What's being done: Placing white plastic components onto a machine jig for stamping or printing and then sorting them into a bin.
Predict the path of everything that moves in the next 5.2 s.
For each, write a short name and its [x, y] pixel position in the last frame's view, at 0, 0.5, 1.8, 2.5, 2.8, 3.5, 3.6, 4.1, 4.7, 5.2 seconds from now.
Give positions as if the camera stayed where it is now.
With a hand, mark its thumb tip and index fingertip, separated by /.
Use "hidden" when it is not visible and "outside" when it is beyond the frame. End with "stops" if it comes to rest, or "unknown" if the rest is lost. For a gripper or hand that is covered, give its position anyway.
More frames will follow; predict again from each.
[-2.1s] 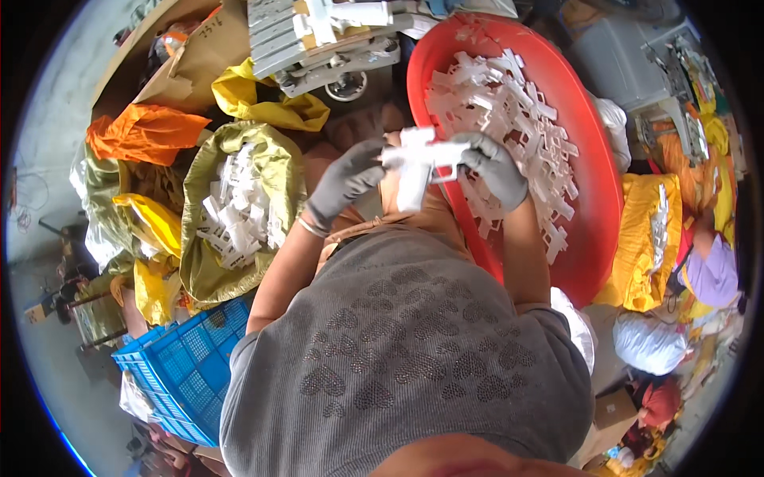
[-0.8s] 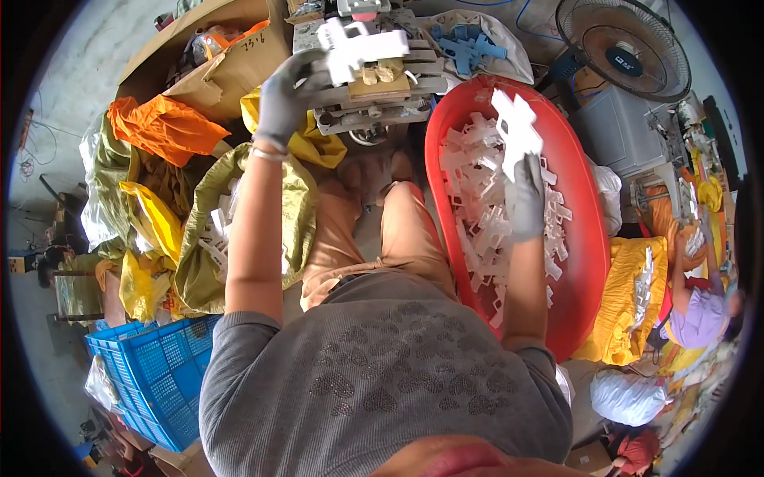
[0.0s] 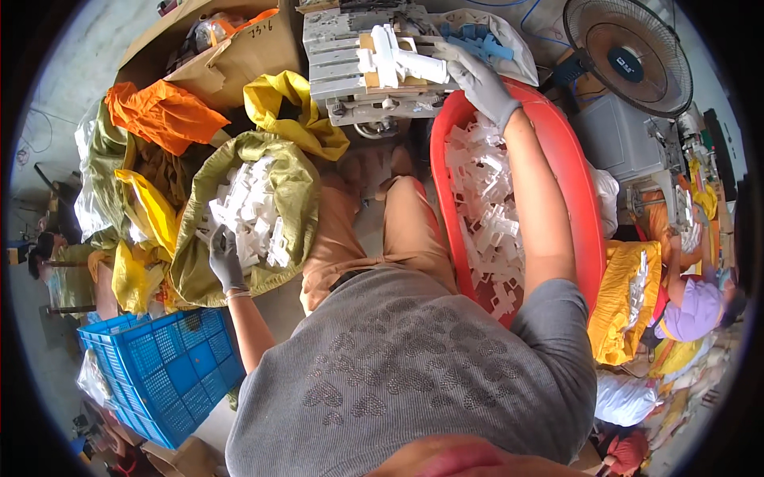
white plastic toy gun: [400, 60] [400, 62] [400, 62] [400, 62] [400, 62] [369, 38] [318, 60] hidden hidden hidden
white plastic toy gun: hidden hidden hidden hidden hidden [508, 108] [460, 67] [402, 62] stops
white plastic toy gun: hidden hidden hidden hidden hidden hidden hidden hidden [496, 221] [498, 197]
left hand: [228, 232]/[223, 227] [238, 229]/[235, 223] [234, 242]/[229, 238] [225, 254]/[220, 249] [242, 209]/[240, 198] [338, 65]/[330, 46] [291, 92]/[282, 76] [215, 247]/[208, 242] [267, 205]/[267, 197] [297, 126]/[298, 111]
right hand: [448, 63]/[436, 49] [454, 79]/[452, 53] [493, 138]/[490, 129] [465, 161]/[460, 148] [471, 168]/[472, 149] [514, 140]/[511, 125] [485, 105]/[488, 80] [468, 87]/[463, 66] [506, 234]/[515, 211] [512, 208]/[516, 198]

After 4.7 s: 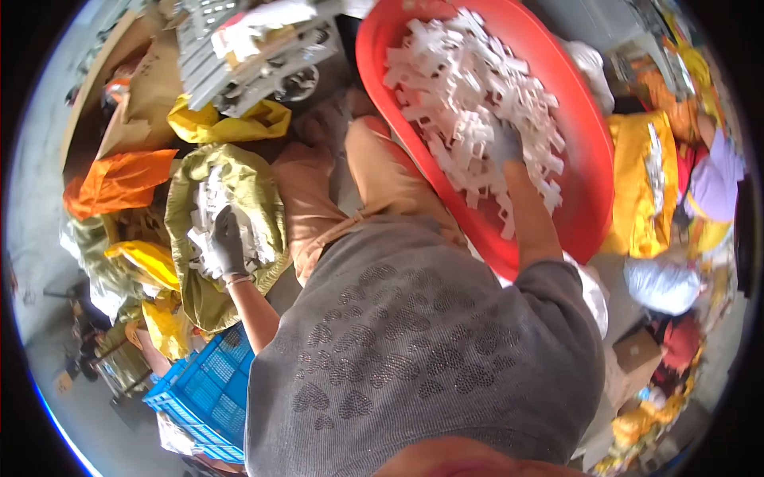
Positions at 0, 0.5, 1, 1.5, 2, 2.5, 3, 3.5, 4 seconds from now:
white plastic toy gun: [255, 26] [255, 26] [242, 13] [186, 227] hidden hidden hidden hidden hidden
white plastic toy gun: [476, 131] [465, 106] [454, 6] [265, 20] [262, 22] [262, 22] [262, 22] [246, 15] [175, 247]
white plastic toy gun: hidden hidden hidden hidden hidden hidden [474, 98] [469, 21] [265, 21]
left hand: [230, 212]/[229, 204] [202, 140]/[196, 126] [231, 43]/[218, 28] [181, 242]/[172, 239] [207, 229]/[203, 221] [221, 207]/[219, 198] [188, 128]/[184, 116] [225, 50]/[213, 34] [181, 260]/[175, 256]
right hand: [493, 141]/[494, 114] [485, 113]/[487, 101] [488, 33]/[473, 17] [311, 12]/[276, 10] [486, 99]/[483, 85] [488, 127]/[480, 120] [504, 111]/[491, 100] [496, 61]/[488, 40] [316, 14]/[280, 9]

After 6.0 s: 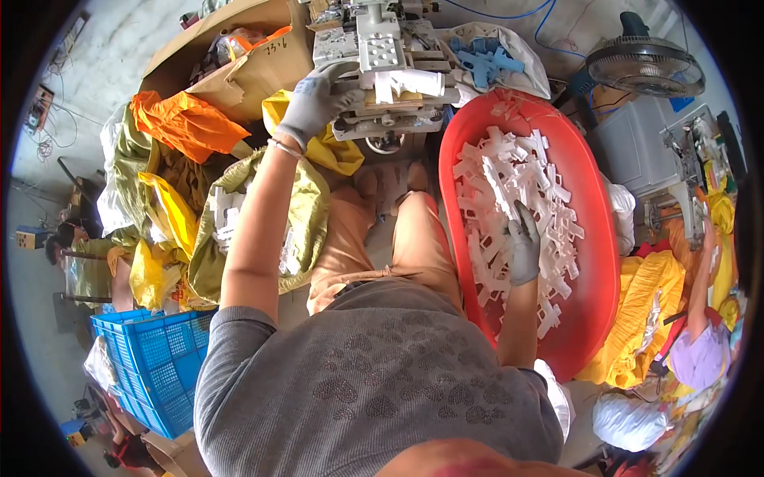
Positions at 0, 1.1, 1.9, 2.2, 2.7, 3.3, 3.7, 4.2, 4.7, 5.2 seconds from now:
white plastic toy gun: [501, 191] [397, 76] [397, 76] [397, 76] [397, 76] [397, 76] [282, 140] hidden hidden hidden
white plastic toy gun: hidden hidden [497, 230] [495, 207] [496, 208] [511, 172] [413, 69] [394, 80] stops
left hand: [358, 91]/[350, 65] [255, 203]/[257, 195] [292, 200]/[294, 191] [306, 143]/[304, 134] [339, 93]/[339, 77] [367, 86]/[360, 60] [262, 171]/[249, 150] [249, 217]/[247, 209] [288, 214]/[289, 205] [295, 219]/[297, 212]
right hand: [515, 223]/[517, 204] [478, 117]/[476, 92] [498, 246]/[496, 238] [501, 226]/[494, 218] [500, 233]/[498, 220] [514, 202]/[514, 186] [443, 95]/[438, 68] [470, 109]/[466, 86] [488, 232]/[500, 224] [488, 230]/[493, 218]

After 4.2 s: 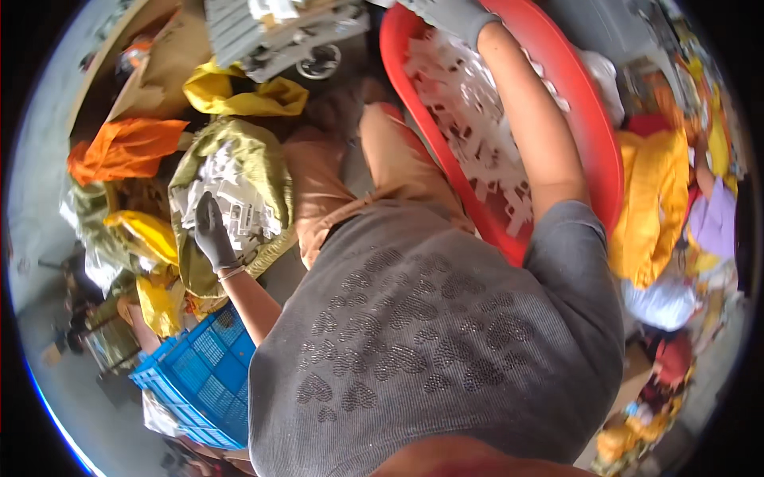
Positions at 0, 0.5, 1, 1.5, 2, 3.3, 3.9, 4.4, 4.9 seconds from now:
white plastic toy gun: hidden hidden hidden [480, 112] [489, 86] outside outside stops
left hand: [212, 203]/[208, 195] [248, 181]/[247, 172] [258, 183]/[258, 175] [256, 177]/[255, 168] [216, 91]/[215, 79] [202, 220]/[195, 216] [228, 201]/[227, 195] [231, 181]/[229, 174] [238, 53]/[230, 37]
right hand: outside [468, 128]/[478, 117] [467, 126]/[469, 112] [475, 103]/[468, 86] [515, 97]/[509, 76] outside [505, 158]/[509, 139] [488, 158]/[493, 140] [502, 119]/[494, 108]

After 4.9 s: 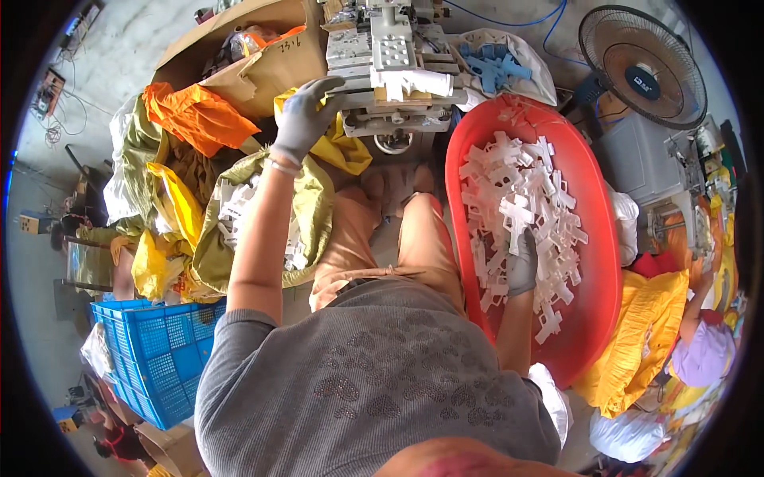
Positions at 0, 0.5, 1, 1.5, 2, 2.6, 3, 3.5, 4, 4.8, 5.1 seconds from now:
white plastic toy gun: [408, 81] [408, 81] [239, 190] hidden hidden hidden hidden hidden hidden hidden hidden
white plastic toy gun: [516, 218] [518, 152] [404, 77] [405, 78] [405, 78] [405, 78] [405, 78] [405, 78] [268, 150] hidden hidden
white plastic toy gun: hidden hidden hidden hidden hidden hidden [502, 258] [528, 196] [411, 70] [405, 77] [405, 77]
left hand: [341, 100]/[339, 82] [380, 82]/[372, 65] [233, 205]/[227, 198] [258, 225]/[258, 219] [288, 210]/[290, 204] [286, 214]/[287, 207] [292, 168]/[294, 158] [382, 86]/[379, 62] [253, 178]/[245, 166] [265, 215]/[263, 208] [280, 216]/[281, 208]
right hand: [524, 235]/[520, 224] [527, 177]/[526, 164] [433, 89]/[417, 69] [501, 223]/[499, 217] [490, 271]/[492, 264] [508, 273]/[512, 256] [508, 281]/[516, 259] [537, 227]/[541, 212] [445, 88]/[439, 70] [479, 256]/[482, 246] [475, 255]/[478, 247]

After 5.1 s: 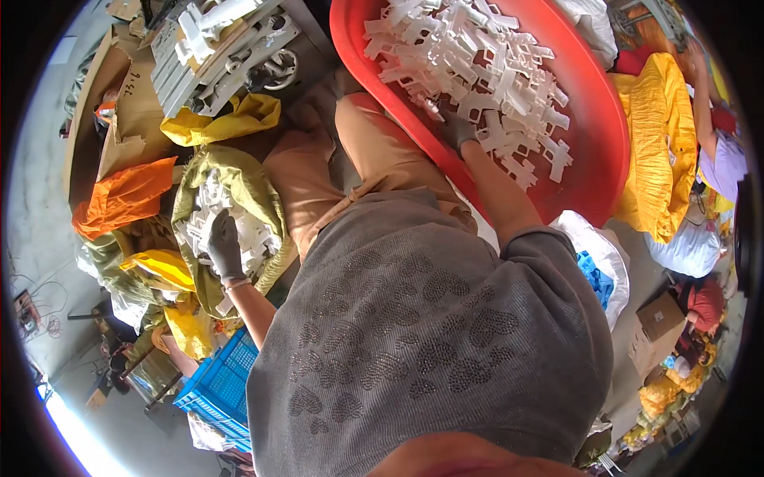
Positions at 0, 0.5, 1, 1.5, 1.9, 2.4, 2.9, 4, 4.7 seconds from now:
white plastic toy gun: [208, 25] [208, 25] [208, 25] [208, 25] [164, 206] hidden hidden hidden hidden
white plastic toy gun: hidden hidden [489, 79] outside [214, 12] [214, 25] [214, 25] [214, 25] [218, 16]
white plastic toy gun: hidden hidden hidden hidden hidden hidden hidden [470, 109] outside
left hand: [228, 220]/[225, 211] [234, 208]/[232, 199] [178, 126]/[168, 114] [193, 54]/[174, 43] [178, 233]/[165, 229] [209, 234]/[207, 226] [232, 219]/[230, 210] [218, 176]/[215, 164] [199, 49]/[186, 33]
right hand: [439, 122]/[439, 113] [471, 124]/[480, 108] [497, 98]/[496, 88] [465, 37]/[461, 17] [261, 1]/outside outside [434, 61]/[440, 38] [470, 119]/[484, 92] [426, 2]/outside

